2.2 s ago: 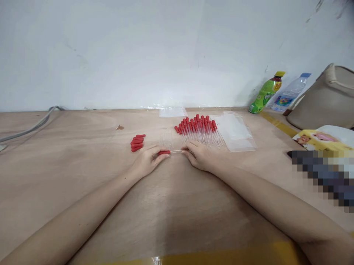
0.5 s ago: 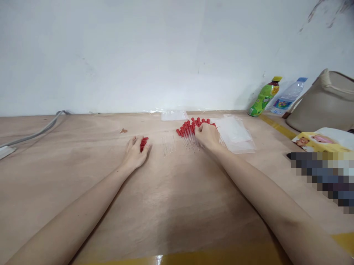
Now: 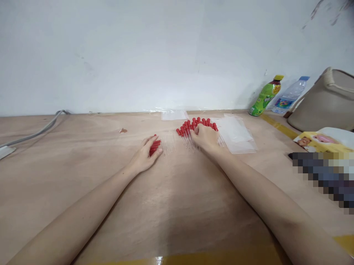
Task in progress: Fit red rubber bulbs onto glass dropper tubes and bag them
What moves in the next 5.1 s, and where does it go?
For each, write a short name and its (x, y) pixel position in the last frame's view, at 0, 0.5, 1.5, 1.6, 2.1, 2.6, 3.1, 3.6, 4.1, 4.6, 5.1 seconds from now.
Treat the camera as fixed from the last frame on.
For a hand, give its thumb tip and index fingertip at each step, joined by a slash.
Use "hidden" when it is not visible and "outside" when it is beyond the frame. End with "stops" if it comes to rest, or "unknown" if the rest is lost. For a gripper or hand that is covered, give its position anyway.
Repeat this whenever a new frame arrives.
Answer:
red rubber bulb: (153, 152) (151, 153) (154, 151) (155, 152) (156, 149) (163, 154) (166, 160) (169, 160) (169, 162) (184, 125) hidden
glass dropper tube: hidden hidden (180, 149) (182, 148) (180, 148) (175, 154) (176, 158) (179, 159) (179, 160) (188, 134) hidden
left hand: (160, 149)/(158, 137) (154, 153)/(150, 148) (155, 153)/(149, 148) (155, 153)/(149, 148) (157, 149)/(158, 146) (166, 156)/(168, 154) (169, 161)/(171, 160) (173, 163)/(174, 161) (173, 164)/(175, 161) (156, 150)/(153, 148) (156, 151)/(153, 149)
right hand: (192, 131)/(195, 134) (174, 141)/(176, 142) (191, 151)/(185, 150) (190, 151)/(186, 151) (190, 151)/(183, 149) (183, 157)/(179, 157) (185, 157)/(180, 158) (185, 159)/(184, 162) (182, 161)/(186, 166) (188, 132)/(188, 138) (177, 135)/(180, 138)

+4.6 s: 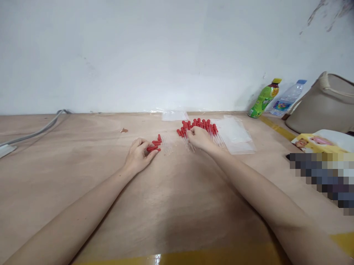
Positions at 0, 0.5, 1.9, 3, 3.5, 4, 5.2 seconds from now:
red rubber bulb: (153, 149) (156, 150) (169, 158) (171, 160) (169, 159) (169, 161) hidden
left hand: (157, 150)/(154, 148) (157, 150)/(154, 149) (170, 160)/(168, 159) (174, 161)/(175, 160) (173, 161)/(174, 159) (174, 163)/(175, 162) (157, 149)/(157, 148)
right hand: (189, 133)/(189, 138) (178, 136)/(181, 138) (187, 158)/(189, 159) (185, 158)/(184, 161) (187, 158)/(186, 160) (184, 159)/(184, 164) (178, 135)/(182, 140)

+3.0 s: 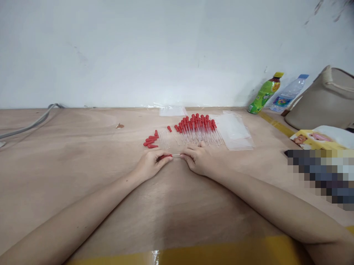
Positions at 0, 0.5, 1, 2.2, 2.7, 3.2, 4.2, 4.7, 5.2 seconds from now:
red rubber bulb: (153, 146) (153, 146) (153, 146) (153, 144) (152, 142) (155, 142) (165, 148) (166, 150) (168, 151)
glass dropper tube: hidden hidden hidden hidden hidden (175, 134) (177, 148) stops
left hand: (171, 157)/(172, 156) (170, 157)/(170, 156) (170, 160)/(172, 158) (153, 145)/(153, 144) (153, 144)/(153, 144) (155, 145)/(160, 140) (169, 150)/(170, 148) (170, 153)/(171, 152) (169, 153)/(170, 151)
right hand: (183, 154)/(181, 157) (184, 154)/(183, 157) (181, 155)/(181, 160) (175, 131)/(180, 136) (167, 137)/(172, 140) (179, 139)/(179, 140) (183, 150)/(181, 151) (183, 150)/(180, 152) (182, 150)/(181, 155)

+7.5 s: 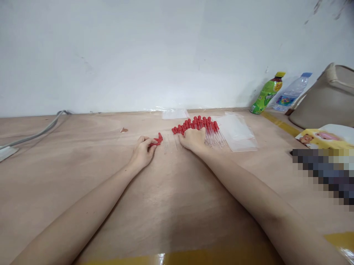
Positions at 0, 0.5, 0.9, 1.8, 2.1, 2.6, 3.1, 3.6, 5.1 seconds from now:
red rubber bulb: (155, 144) (161, 145) (161, 143) (169, 149) (168, 150) (170, 155) (167, 152) (167, 154) (183, 124)
glass dropper tube: hidden hidden (177, 137) (181, 151) (179, 152) (179, 155) (178, 151) (178, 153) (188, 132)
left hand: (156, 146)/(158, 144) (160, 146)/(161, 145) (159, 146)/(161, 143) (172, 152)/(174, 149) (171, 152)/(173, 151) (172, 157)/(175, 158) (170, 154)/(171, 151) (171, 157)/(171, 154) (163, 149)/(162, 138)
right hand: (180, 134)/(186, 139) (174, 139)/(177, 143) (180, 140)/(181, 141) (184, 155)/(180, 151) (183, 156)/(178, 153) (186, 155)/(178, 155) (185, 151)/(183, 151) (184, 152)/(183, 155) (188, 132)/(190, 140)

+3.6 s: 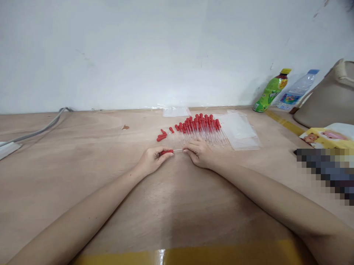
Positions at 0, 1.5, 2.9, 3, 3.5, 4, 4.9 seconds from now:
red rubber bulb: (168, 152) (185, 121) hidden hidden hidden hidden hidden
glass dropper tube: (179, 150) (189, 129) hidden hidden hidden hidden hidden
red rubber bulb: (161, 139) hidden (163, 137) (163, 139) (166, 146) (168, 147) (168, 149)
glass dropper tube: hidden hidden (174, 136) (174, 138) (178, 146) (178, 148) (180, 148)
left hand: (172, 154)/(172, 152) (164, 146)/(163, 136) (160, 140)/(164, 135) (161, 141)/(165, 137) (169, 148)/(168, 146) (170, 149)/(171, 147) (172, 152)/(173, 149)
right hand: (185, 150)/(184, 152) (189, 129)/(191, 137) (174, 139)/(177, 141) (177, 142)/(179, 145) (187, 147)/(184, 147) (184, 151)/(184, 153) (186, 147)/(185, 149)

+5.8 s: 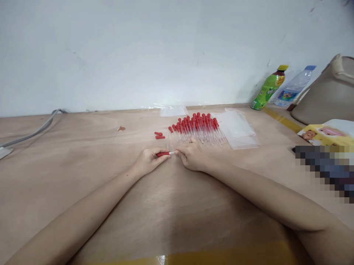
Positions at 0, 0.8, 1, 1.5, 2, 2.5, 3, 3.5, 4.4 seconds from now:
red rubber bulb: (164, 154) (180, 120) (179, 121) hidden hidden hidden hidden hidden hidden
glass dropper tube: (174, 152) (185, 129) hidden hidden hidden hidden hidden hidden hidden
red rubber bulb: (160, 138) (160, 138) (160, 138) (160, 139) (157, 140) (164, 150) (165, 148) (164, 148) (166, 151)
glass dropper tube: hidden hidden hidden hidden (169, 145) (178, 145) (178, 148) stops
left hand: (169, 156)/(170, 153) (160, 145)/(163, 137) (161, 144)/(163, 138) (160, 143)/(161, 137) (158, 142)/(161, 137) (167, 152)/(168, 149) (167, 151)/(170, 147) (167, 151)/(169, 147) (171, 154)/(172, 151)
right hand: (177, 151)/(181, 157) (186, 126)/(188, 133) (186, 126)/(189, 132) (174, 131)/(180, 135) (172, 140)/(175, 141) (185, 150)/(179, 148) (185, 151)/(180, 149) (184, 152)/(179, 152) (186, 149)/(185, 152)

